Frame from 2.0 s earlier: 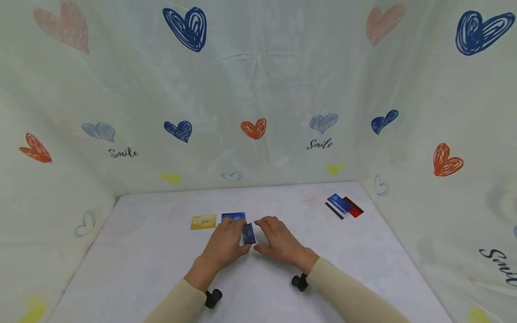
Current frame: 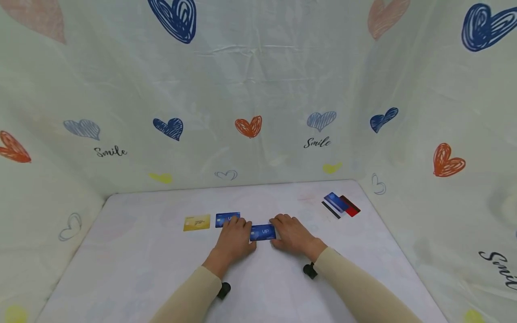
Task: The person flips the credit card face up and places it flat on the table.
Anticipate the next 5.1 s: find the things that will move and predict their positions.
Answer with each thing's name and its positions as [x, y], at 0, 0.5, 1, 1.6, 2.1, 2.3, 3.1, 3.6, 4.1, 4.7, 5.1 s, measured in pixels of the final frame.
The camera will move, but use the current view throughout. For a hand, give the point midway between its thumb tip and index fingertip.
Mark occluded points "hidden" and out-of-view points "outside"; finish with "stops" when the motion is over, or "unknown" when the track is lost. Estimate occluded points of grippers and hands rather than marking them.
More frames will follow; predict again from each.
blue VIP card: [263, 232] [262, 231] [260, 223] [258, 218] [258, 216] [258, 217] hidden hidden [258, 216] stops
left hand: [250, 237] [262, 255] [262, 249] [262, 245] unknown
right hand: [269, 234] [268, 249] [266, 239] [264, 232] stops

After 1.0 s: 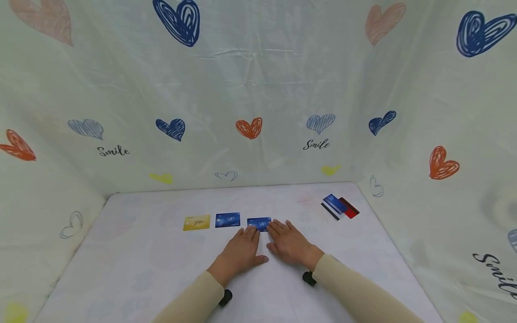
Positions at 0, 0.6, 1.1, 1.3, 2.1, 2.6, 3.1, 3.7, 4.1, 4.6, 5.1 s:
blue VIP card: [335, 204] [335, 204] [335, 204] [335, 204] [335, 204] [335, 204] [335, 204] [333, 202] [330, 203] [307, 212] [293, 227]

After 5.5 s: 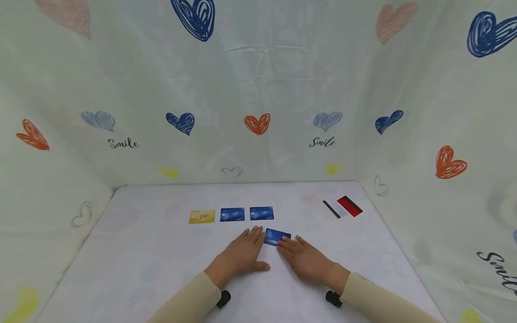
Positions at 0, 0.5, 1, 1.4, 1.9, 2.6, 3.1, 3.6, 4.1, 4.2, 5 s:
blue VIP card: [277, 238] [255, 243] [245, 248] [245, 248] [244, 247] [244, 247] [244, 248] [243, 244] [245, 242] stops
left hand: [265, 254] [251, 264] [240, 266] [233, 252] [234, 252] [234, 253] [232, 252] [234, 245] [241, 245] stops
right hand: [279, 258] [266, 258] [255, 256] [253, 249] [251, 250] [251, 251] [251, 251] [249, 247] stops

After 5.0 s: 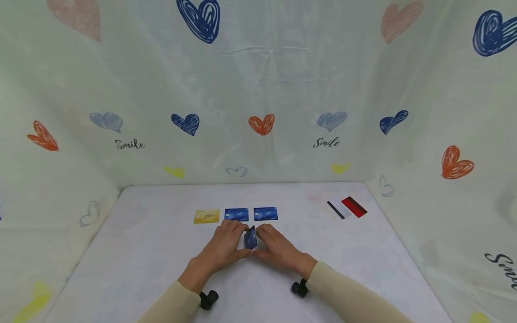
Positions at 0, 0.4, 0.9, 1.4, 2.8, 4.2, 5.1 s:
blue VIP card: [250, 238] [245, 240] [244, 245] [244, 248] [241, 248] [237, 246] [204, 238]
left hand: [248, 243] [238, 244] [236, 249] [233, 252] [229, 252] [237, 270] [202, 264]
right hand: [249, 247] [250, 242] [250, 246] [251, 249] [250, 250] [245, 266] [214, 258]

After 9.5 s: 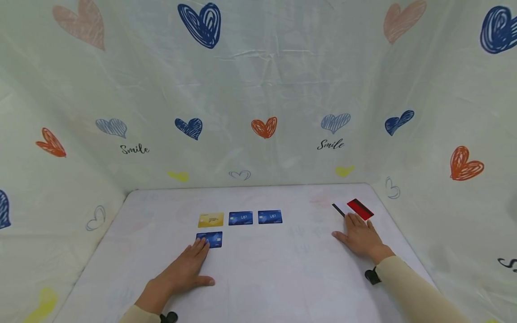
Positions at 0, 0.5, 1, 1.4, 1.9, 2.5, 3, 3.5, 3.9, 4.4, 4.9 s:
white card with black stripe: [345, 211] [337, 213] [318, 222] [312, 225] [303, 230] [282, 240] [258, 253] stops
right hand: [340, 228] [333, 231] [319, 243] unknown

